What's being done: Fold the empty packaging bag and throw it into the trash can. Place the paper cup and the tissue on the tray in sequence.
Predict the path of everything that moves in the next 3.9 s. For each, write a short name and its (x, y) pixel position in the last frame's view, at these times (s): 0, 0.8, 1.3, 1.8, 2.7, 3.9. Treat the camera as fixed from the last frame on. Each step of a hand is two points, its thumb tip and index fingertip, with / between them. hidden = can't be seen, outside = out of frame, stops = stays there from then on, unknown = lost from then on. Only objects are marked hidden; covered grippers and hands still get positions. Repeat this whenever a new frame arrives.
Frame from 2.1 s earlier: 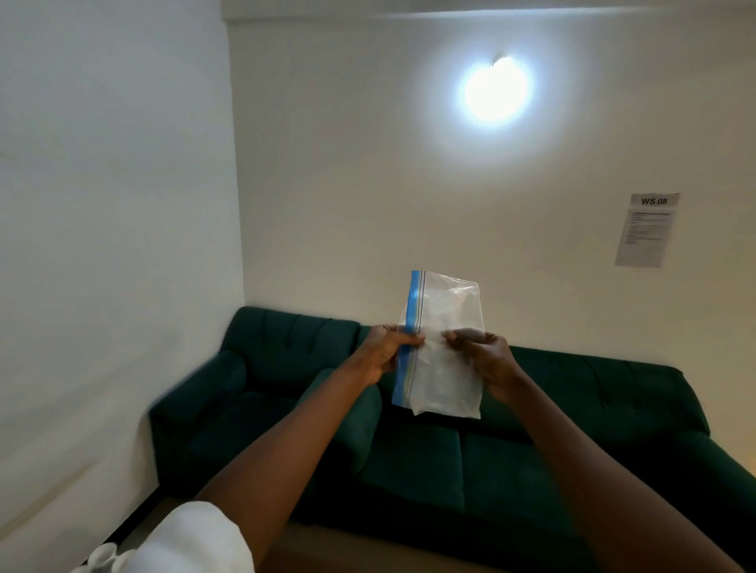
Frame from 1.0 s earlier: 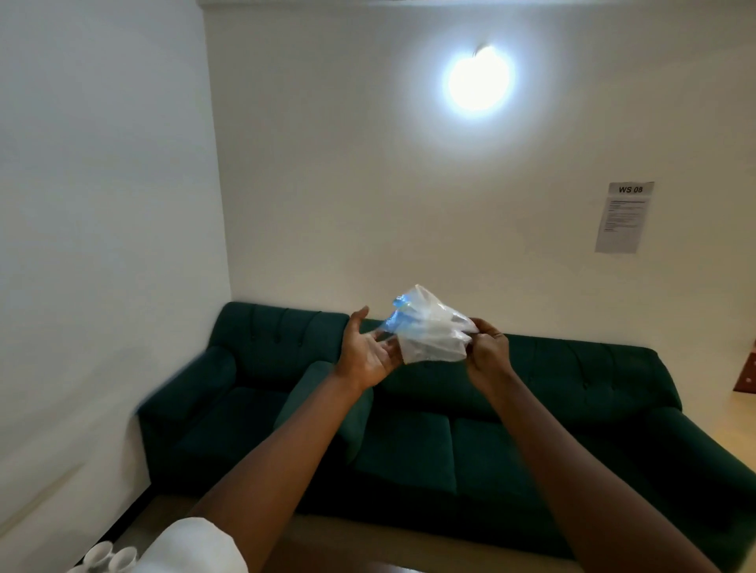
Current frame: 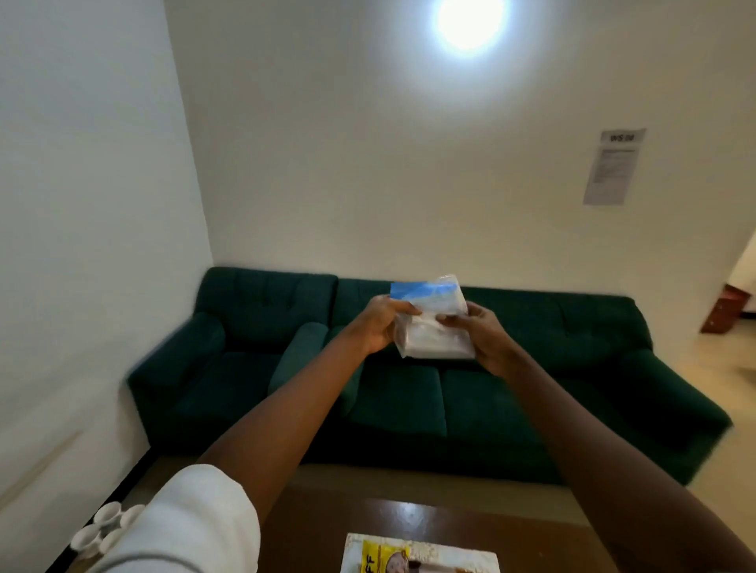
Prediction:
clear zip bag with blue strip: (431, 319) outside outside outside outside hidden
left hand: (418, 319)/(422, 311) (722, 393)/(746, 461) outside outside outside (385, 311)/(363, 276)
right hand: (438, 321)/(438, 308) outside outside outside outside (536, 294)/(552, 278)

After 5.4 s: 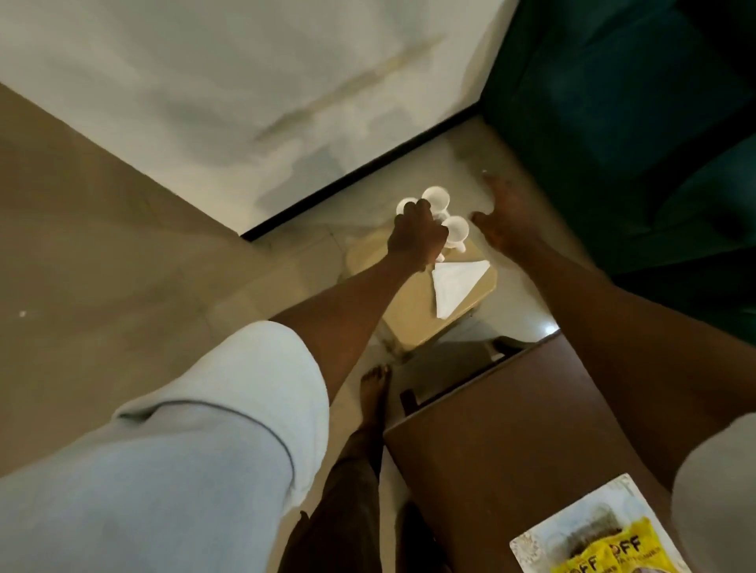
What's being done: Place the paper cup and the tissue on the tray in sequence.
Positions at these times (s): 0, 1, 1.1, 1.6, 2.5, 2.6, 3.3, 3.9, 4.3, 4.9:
small white cup: (456, 230) (445, 235) (445, 237) (536, 225) hidden hidden hidden outside outside outside
left hand: (439, 234)/(424, 221) (447, 249)/(431, 236) (446, 250)/(431, 235) (515, 222)/(508, 195) unknown
right hand: (470, 219)/(489, 179) (440, 252)/(438, 227) (442, 255)/(440, 229) (531, 230)/(537, 191) unknown

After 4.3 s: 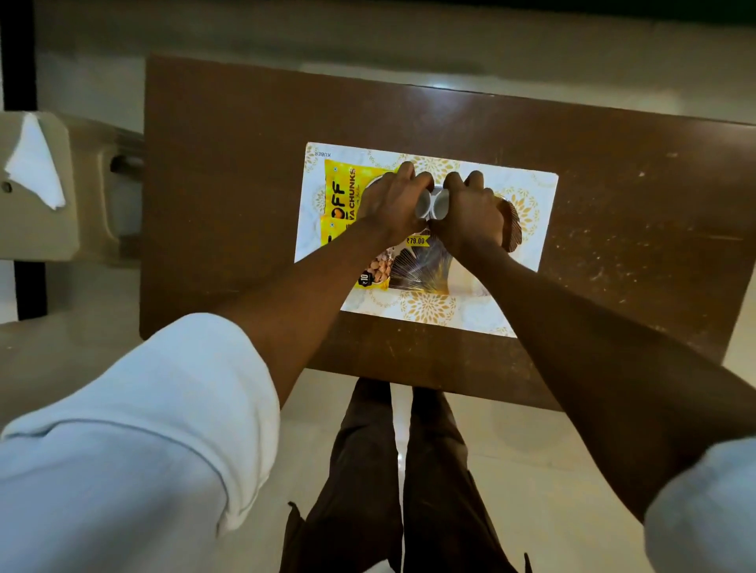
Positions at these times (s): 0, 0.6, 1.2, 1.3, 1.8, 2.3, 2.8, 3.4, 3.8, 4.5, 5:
small white cup: (441, 204) (451, 216) stops
left hand: (425, 221)/(424, 187) (407, 116)/(383, 14) unknown
right hand: (429, 220)/(451, 187) (460, 130)/(508, 36) unknown

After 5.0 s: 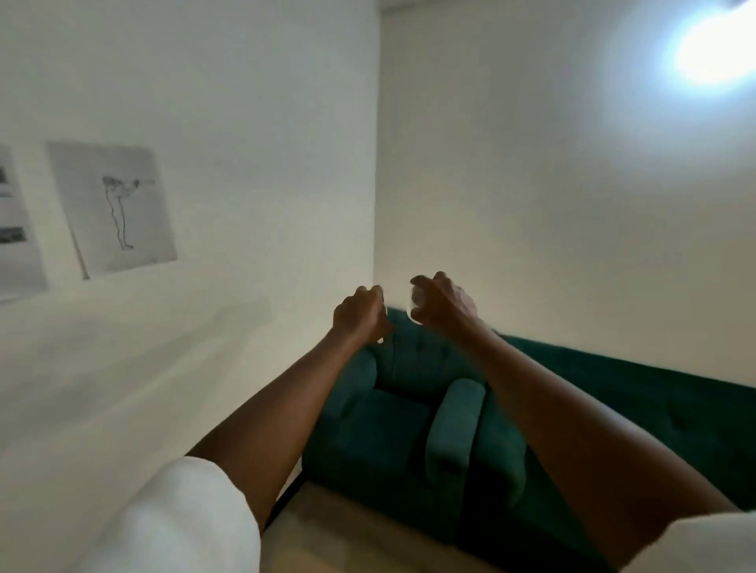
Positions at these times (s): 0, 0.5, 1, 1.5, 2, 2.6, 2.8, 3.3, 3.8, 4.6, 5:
small white cup: (383, 325) (607, 316) outside outside outside outside outside outside outside stops
small white cup: (417, 302) (660, 297) outside outside outside outside outside outside outside stops
left hand: (394, 325)/(381, 305) (619, 328)/(594, 289) outside outside outside outside outside outside outside/(645, 558) (416, 302)/(380, 255) (314, 299)/(282, 259)
right hand: (419, 306)/(420, 284) (643, 313)/(650, 267) outside outside outside outside outside outside outside (497, 271)/(516, 228) (382, 267)/(402, 232)

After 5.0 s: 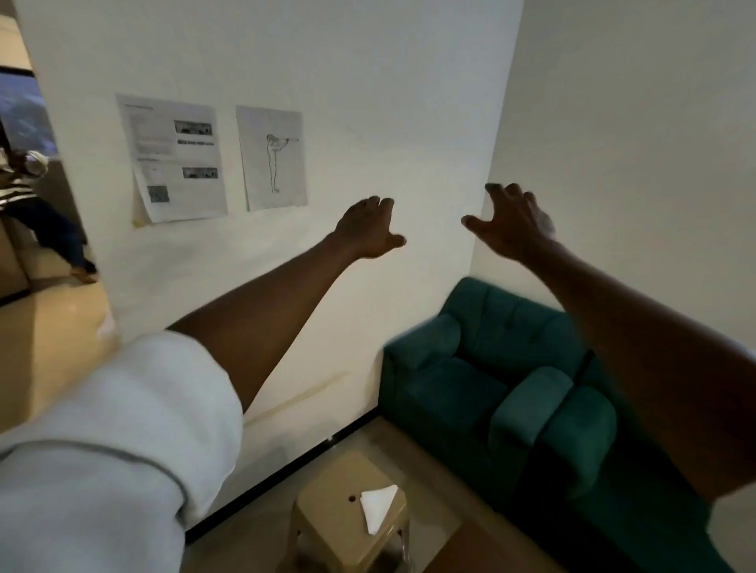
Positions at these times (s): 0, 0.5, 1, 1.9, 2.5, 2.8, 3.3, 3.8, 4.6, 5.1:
folded white tissue: (377, 506) (377, 506) (377, 506) (376, 498) (446, 342) (539, 282) outside outside outside outside
left hand: (403, 238)/(384, 204) (382, 376)/(370, 360) (365, 521)/(367, 508) (366, 512)/(362, 490) (442, 323)/(424, 325) (535, 274)/(532, 260) outside outside outside outside
right hand: (464, 219)/(490, 190) (403, 368)/(416, 351) (377, 506)/(390, 511) (371, 500)/(377, 503) (445, 345)/(453, 341) (543, 282)/(554, 284) outside outside outside outside

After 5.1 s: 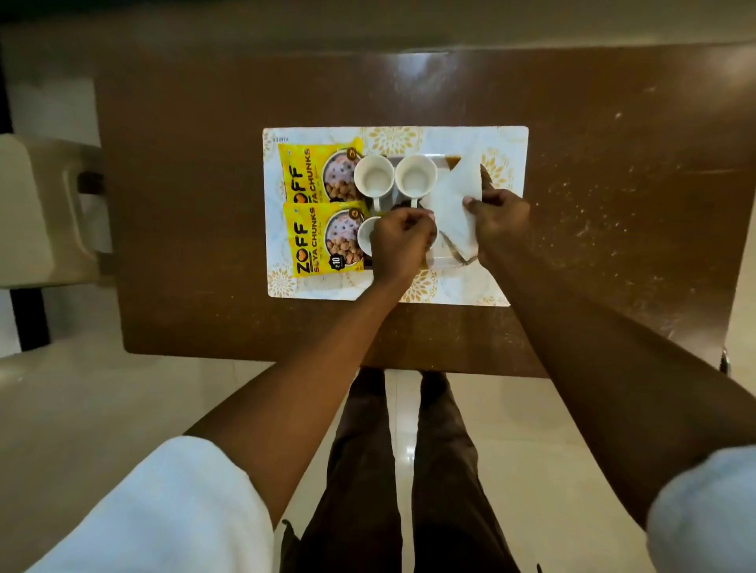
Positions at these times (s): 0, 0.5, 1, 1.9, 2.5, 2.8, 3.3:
small red candy packet: hidden hidden hidden (653, 354) (577, 261) (537, 226) (517, 228)
left hand: (425, 222)/(429, 221) (429, 219)/(429, 215) (588, 226)/(589, 218) (617, 348)/(607, 341) (536, 265)/(532, 258) (518, 237)/(520, 233) (509, 246)/(499, 230)
right hand: (467, 198)/(475, 198) (466, 204)/(487, 201) (604, 222)/(606, 215) (625, 341)/(625, 345) (553, 261)/(550, 251) (527, 225)/(525, 215) (525, 229)/(527, 221)

